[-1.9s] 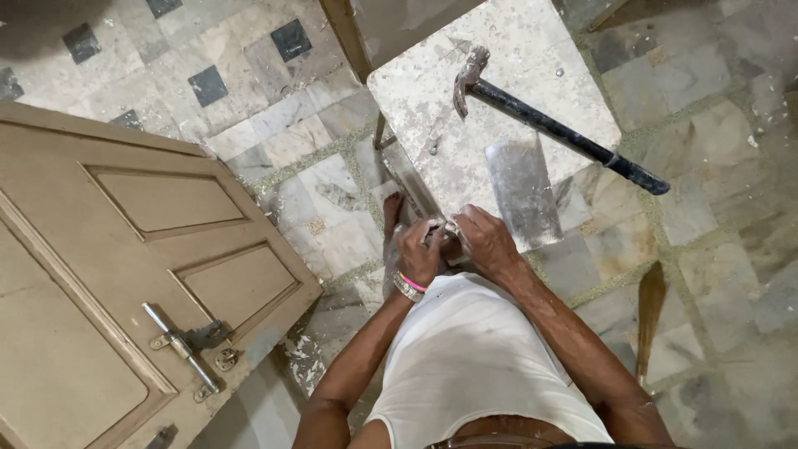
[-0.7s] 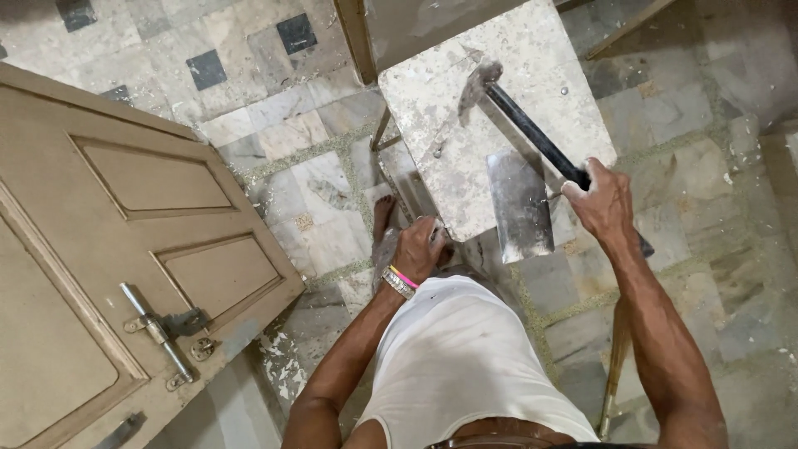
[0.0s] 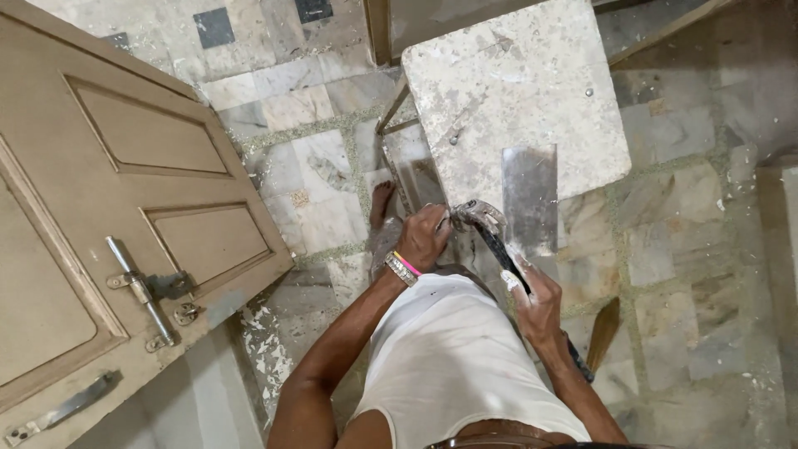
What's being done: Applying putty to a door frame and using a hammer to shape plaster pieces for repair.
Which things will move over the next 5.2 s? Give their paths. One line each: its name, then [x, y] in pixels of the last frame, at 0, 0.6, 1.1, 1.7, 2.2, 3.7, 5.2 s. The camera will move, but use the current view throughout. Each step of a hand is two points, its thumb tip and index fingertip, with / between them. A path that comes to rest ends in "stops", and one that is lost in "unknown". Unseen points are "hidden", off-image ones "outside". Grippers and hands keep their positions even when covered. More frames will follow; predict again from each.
claw hammer with black handle: [517, 274] [519, 288] [518, 286] [515, 288] [517, 286] [566, 242] [589, 167]
small thin metal piece: [445, 217] hidden hidden hidden hidden hidden [480, 233]
left hand: [448, 224]/[444, 211] [449, 226]/[448, 210] [448, 227]/[447, 216] [446, 223]/[446, 216] [444, 222]/[445, 216] [450, 221]/[447, 213] [478, 235]/[479, 237]
right hand: [517, 280]/[516, 255] [513, 288]/[515, 264] [515, 289]/[516, 266] [514, 290]/[514, 265] [514, 291]/[516, 268] [563, 246]/[567, 225] [497, 238]/[493, 223]

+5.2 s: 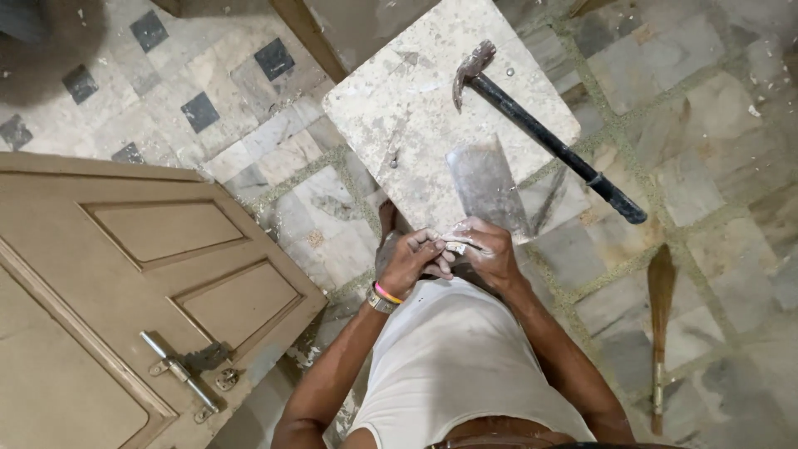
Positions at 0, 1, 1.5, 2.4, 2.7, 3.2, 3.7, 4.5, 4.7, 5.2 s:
flat rectangular metal putty scraper: [486, 191] [486, 191] [486, 191] [480, 199] [469, 199] [450, 220] [449, 220] [449, 221] [448, 218] [461, 227]
small thin metal piece: [444, 243] [435, 210] [434, 209] [435, 207] [434, 206] [428, 205] stops
left hand: [443, 246]/[446, 248] [437, 210]/[437, 208] [435, 211]/[434, 204] [437, 209]/[429, 211] [440, 209]/[430, 207] [438, 206]/[431, 210] stops
right hand: [462, 244]/[452, 232] [455, 213]/[449, 201] [454, 209]/[450, 201] [498, 249]/[513, 230] [479, 240]/[499, 230] [467, 269]/[473, 256] [466, 265]/[473, 246] [464, 265]/[471, 248] [465, 267]/[471, 249] [471, 277]/[478, 262]

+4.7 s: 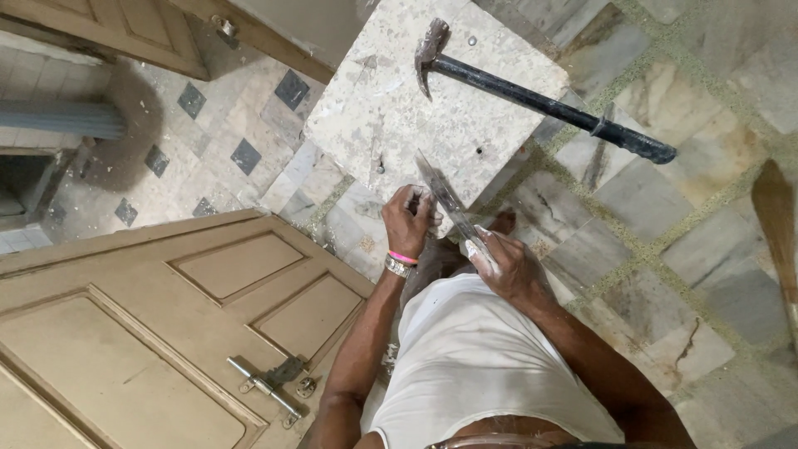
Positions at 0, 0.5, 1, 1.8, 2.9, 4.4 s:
flat rectangular metal putty scraper: [451, 206] [464, 212] [467, 207] [468, 207] [478, 208] [479, 215]
right hand: [475, 252]/[477, 233] [483, 261]/[486, 245] [483, 260]/[486, 244] [484, 255]/[484, 252] [485, 257]/[486, 246] [483, 267]/[482, 256]

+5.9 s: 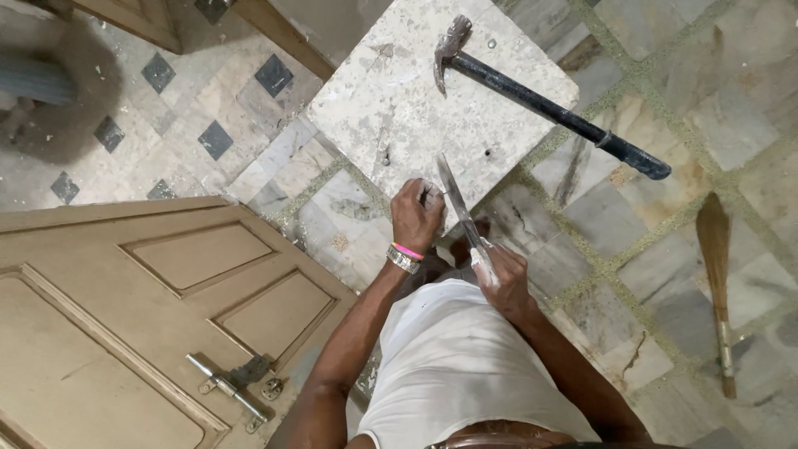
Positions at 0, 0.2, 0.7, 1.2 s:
flat rectangular metal putty scraper: [463, 212] [469, 215] [483, 212] [481, 212]
right hand: [479, 259]/[478, 249] [483, 263]/[483, 254] [491, 266]/[489, 267] [490, 259]/[489, 253]

